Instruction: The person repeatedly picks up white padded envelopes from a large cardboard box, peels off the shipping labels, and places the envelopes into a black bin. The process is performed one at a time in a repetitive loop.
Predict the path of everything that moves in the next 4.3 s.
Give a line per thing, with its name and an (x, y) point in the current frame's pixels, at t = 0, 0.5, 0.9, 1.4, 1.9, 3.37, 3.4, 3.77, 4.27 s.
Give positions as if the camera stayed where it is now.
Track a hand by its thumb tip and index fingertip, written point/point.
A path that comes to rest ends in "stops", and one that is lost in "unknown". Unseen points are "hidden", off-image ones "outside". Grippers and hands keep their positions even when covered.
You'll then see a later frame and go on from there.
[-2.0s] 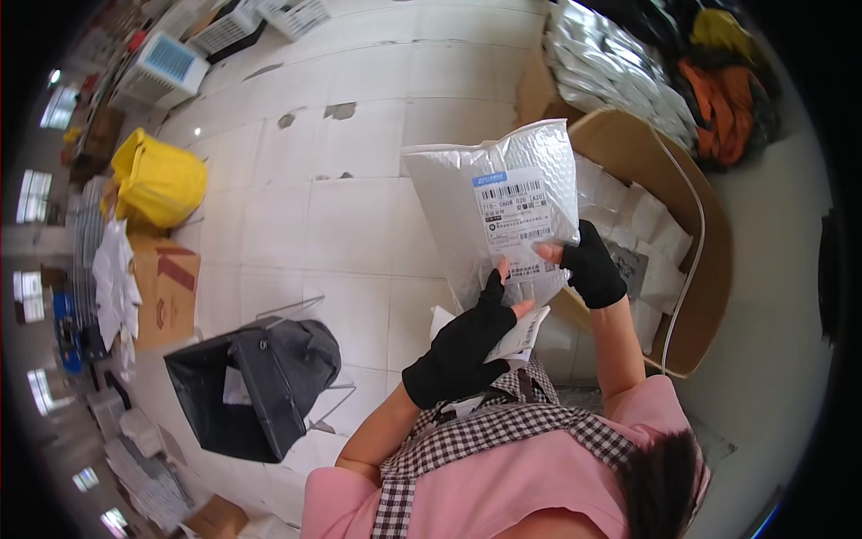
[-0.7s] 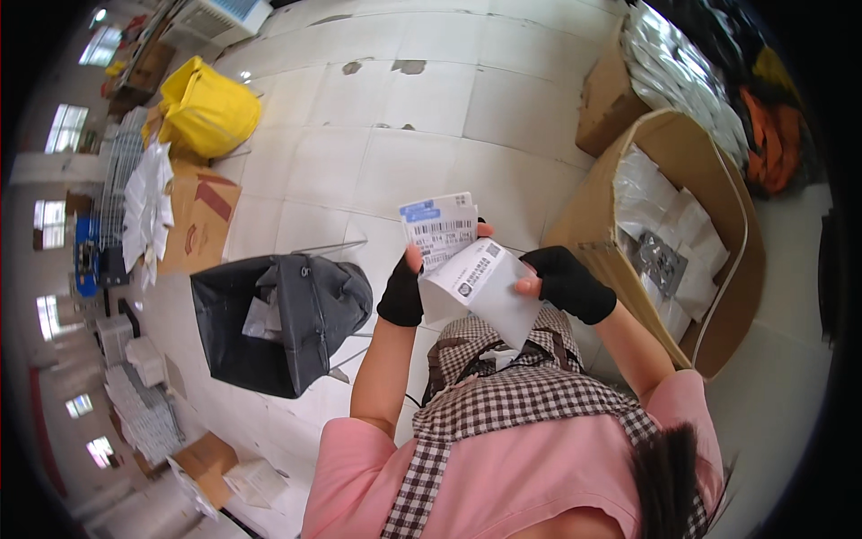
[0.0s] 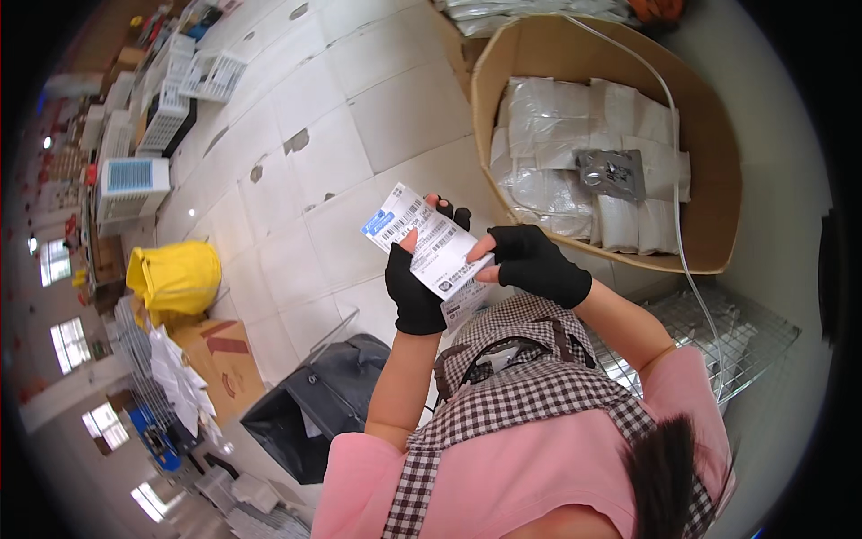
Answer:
white padded envelope: (620, 110) (620, 110) (620, 110) (620, 110) (620, 110) (620, 110) (620, 110) (620, 110) (659, 174)
stack of shipping labels: (424, 243) (509, 158) (535, 137) (544, 141) (566, 158) (521, 140) (523, 138) (521, 139) (505, 153)
shipping label: hidden (532, 202) (557, 183) (567, 190) (580, 211) (664, 180) (665, 180) (667, 179) (660, 183)
left hand: (412, 236)/(435, 199) (502, 140)/(513, 127) (541, 125)/(552, 118) (549, 137)/(561, 126) (590, 178)/(588, 153) (528, 150)/(515, 116) (530, 149)/(517, 115) (529, 150)/(516, 116) (514, 163)/(501, 131)
right hand: (486, 278)/(472, 260) (559, 195)/(548, 178) (585, 184)/(571, 160) (594, 180)/(588, 157) (603, 199)/(599, 181) (670, 189)/(682, 196) (671, 189)/(684, 199) (649, 179)/(667, 190) (650, 186)/(651, 205)

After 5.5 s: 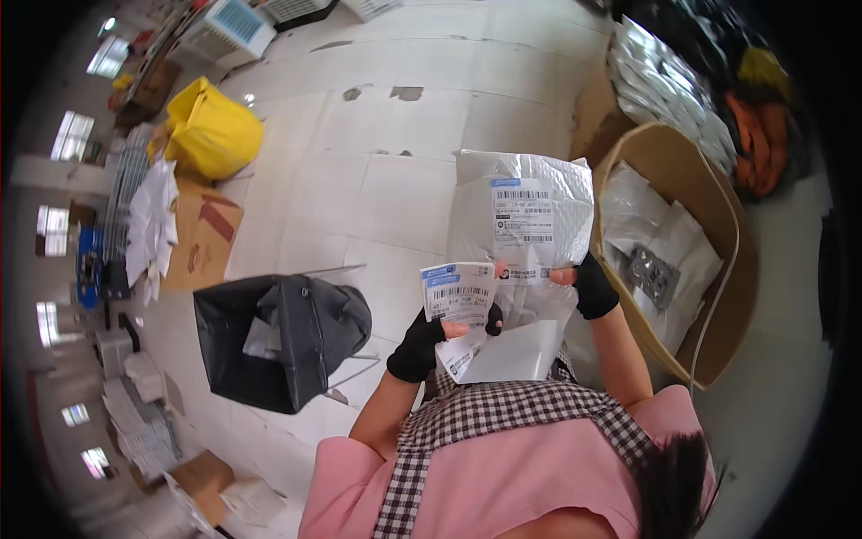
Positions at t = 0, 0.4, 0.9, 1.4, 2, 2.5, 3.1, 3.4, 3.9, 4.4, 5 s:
white padded envelope: (523, 229) (362, 270) hidden hidden hidden hidden hidden hidden hidden hidden hidden
stack of shipping labels: (458, 307) (388, 389) (270, 358) (368, 294) (390, 304) (470, 317) (570, 308) (621, 276) (609, 251) (600, 226) (607, 218)
shipping label: (523, 229) (326, 270) hidden hidden hidden hidden hidden hidden hidden hidden hidden
shipping label: hidden hidden hidden hidden (494, 237) (488, 266) (583, 271) (617, 239) (601, 247) (723, 279) (702, 272)
white label backing strip: (516, 353) (423, 409) (360, 383) (420, 364) hidden hidden hidden hidden (624, 245) (607, 230) (609, 224)
left hand: (465, 329)/(486, 274) (391, 409)/(405, 371) (258, 357)/(263, 317) (357, 286)/(379, 252) (386, 303)/(425, 269) (468, 336)/(492, 296) (548, 320)/(591, 284) (606, 290)/(636, 254) (611, 256)/(623, 257) (615, 225)/(588, 237) (627, 218)/(589, 223)
right hand: (554, 278)/(545, 228) (360, 286)/(355, 260) (354, 348)/(365, 345) (411, 331)/(409, 325) (493, 272)/(488, 258) (522, 301)/(517, 267) (599, 283)/(584, 273) (634, 255)/(617, 250) (622, 265)/(623, 268) (709, 279)/(714, 278) (691, 274)/(706, 293)

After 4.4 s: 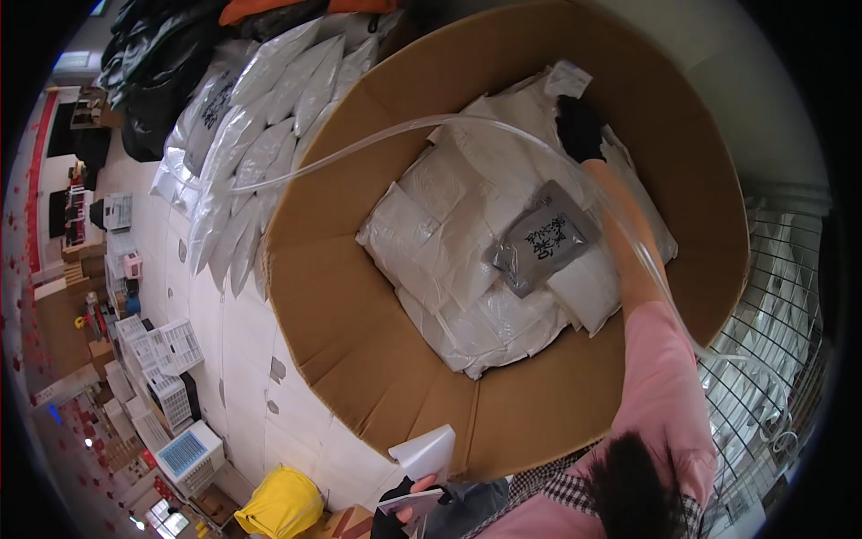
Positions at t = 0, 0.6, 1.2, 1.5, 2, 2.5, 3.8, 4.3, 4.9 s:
white padded envelope: (532, 132) (532, 132) (515, 201) (460, 462) outside outside hidden hidden hidden
stack of shipping labels: (411, 503) (405, 487) outside outside outside outside outside outside outside
shipping label: (567, 84) (544, 108) (484, 185) (451, 465) outside outside hidden hidden hidden
white label backing strip: (426, 451) (420, 437) (429, 498) (371, 536) outside outside outside outside hidden
left hand: (409, 513)/(427, 478) (407, 484)/(414, 456) outside/(419, 511) outside outside outside outside outside outside
right hand: (562, 115)/(563, 104) (545, 136)/(577, 104) (518, 222)/(522, 196) (500, 477)/(487, 445) outside outside outside/(437, 532) outside (520, 533)/(519, 530)

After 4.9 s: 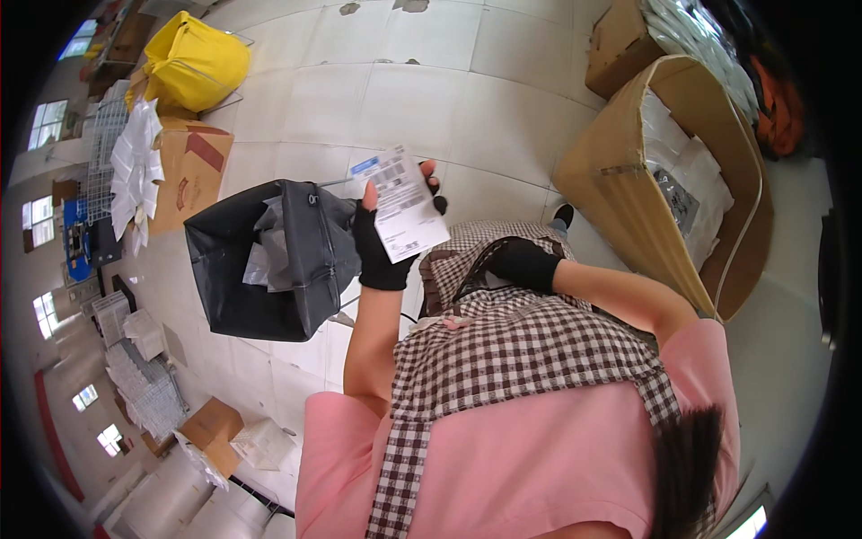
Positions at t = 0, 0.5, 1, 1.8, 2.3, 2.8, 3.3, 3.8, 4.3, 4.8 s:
stack of shipping labels: (400, 203) (409, 188) (438, 174) (446, 184) (433, 168) (431, 192) (453, 183) (520, 234) (581, 187) (631, 176)
shipping label: hidden hidden hidden (478, 205) (520, 123) (531, 90) (473, 115) (532, 162) (635, 181) (707, 263)
white label backing strip: hidden hidden hidden hidden hidden hidden hidden hidden (590, 152) (632, 158)
left hand: (363, 184)/(417, 159) (367, 164)/(414, 138) (426, 158)/(440, 132) (401, 166)/(465, 154) (412, 165)/(471, 163) (431, 189)/(413, 158) (467, 159)/(475, 152) (528, 205)/(527, 197) (584, 163)/(584, 158) (632, 161)/(626, 159)
right hand: (500, 269)/(494, 269) (500, 244)/(496, 240) (494, 227)/(493, 221) (501, 192)/(511, 205) (575, 102)/(566, 109) (571, 143)/(571, 138) (514, 246)/(513, 228) (557, 204)/(549, 183) (657, 202)/(656, 205) (712, 271)/(710, 275)

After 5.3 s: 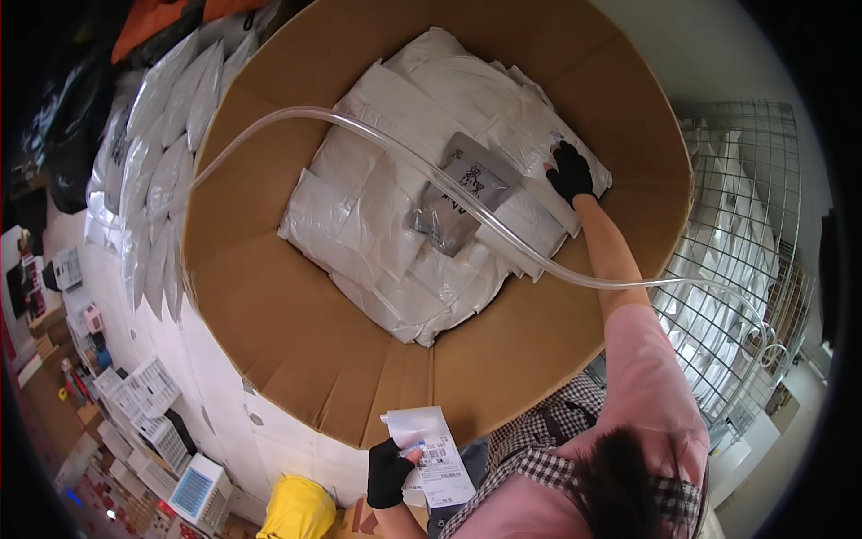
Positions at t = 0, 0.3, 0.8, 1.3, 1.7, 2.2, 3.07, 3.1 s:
white padded envelope: (545, 148) (545, 148) (532, 161) outside outside outside hidden hidden
stack of shipping labels: (438, 466) (437, 466) (438, 485) (453, 533) outside outside outside outside
shipping label: (555, 148) (552, 154) (543, 143) (430, 283) (367, 513) outside hidden hidden
white label backing strip: (415, 423) (413, 419) (410, 447) (426, 507) outside outside outside outside
left hand: (420, 453)/(417, 435) (418, 452)/(415, 433) (419, 476)/(414, 458) (440, 526)/(391, 506) outside outside outside outside
right hand: (545, 171)/(554, 148) (554, 193)/(588, 167) (554, 171)/(556, 180) (497, 334)/(483, 315) outside/(406, 523) outside outside outside

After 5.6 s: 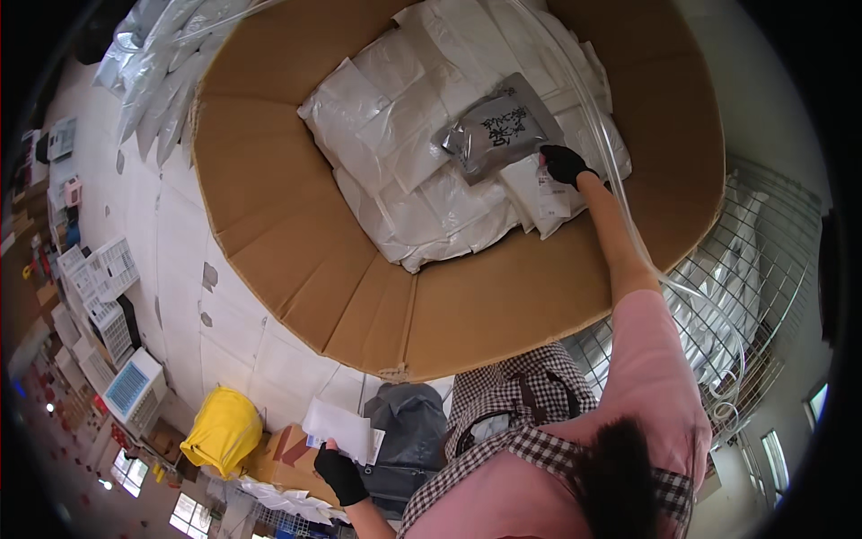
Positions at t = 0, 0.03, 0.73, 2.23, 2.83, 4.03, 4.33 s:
white padded envelope: (541, 191) (541, 191) (541, 189) (317, 513) (334, 526) hidden hidden
stack of shipping labels: (346, 439) (346, 440) (353, 445) (376, 526) outside (393, 520) (383, 517)
shipping label: (554, 193) (553, 193) (549, 186) (342, 520) (362, 530) hidden hidden
white label backing strip: (337, 423) (337, 423) (345, 431) (403, 530) outside (343, 521) (474, 469)
left hand: (325, 439)/(337, 436) (326, 440)/(337, 436) (333, 446)/(342, 441) (388, 533)/(399, 525) outside (384, 525)/(380, 516) (382, 520)/(347, 520)
right hand: (553, 163)/(542, 157) (552, 164)/(541, 157) (550, 209)/(567, 165) (377, 536)/(365, 512) outside/(352, 519) (354, 520)/(338, 522) (470, 466)/(466, 464)

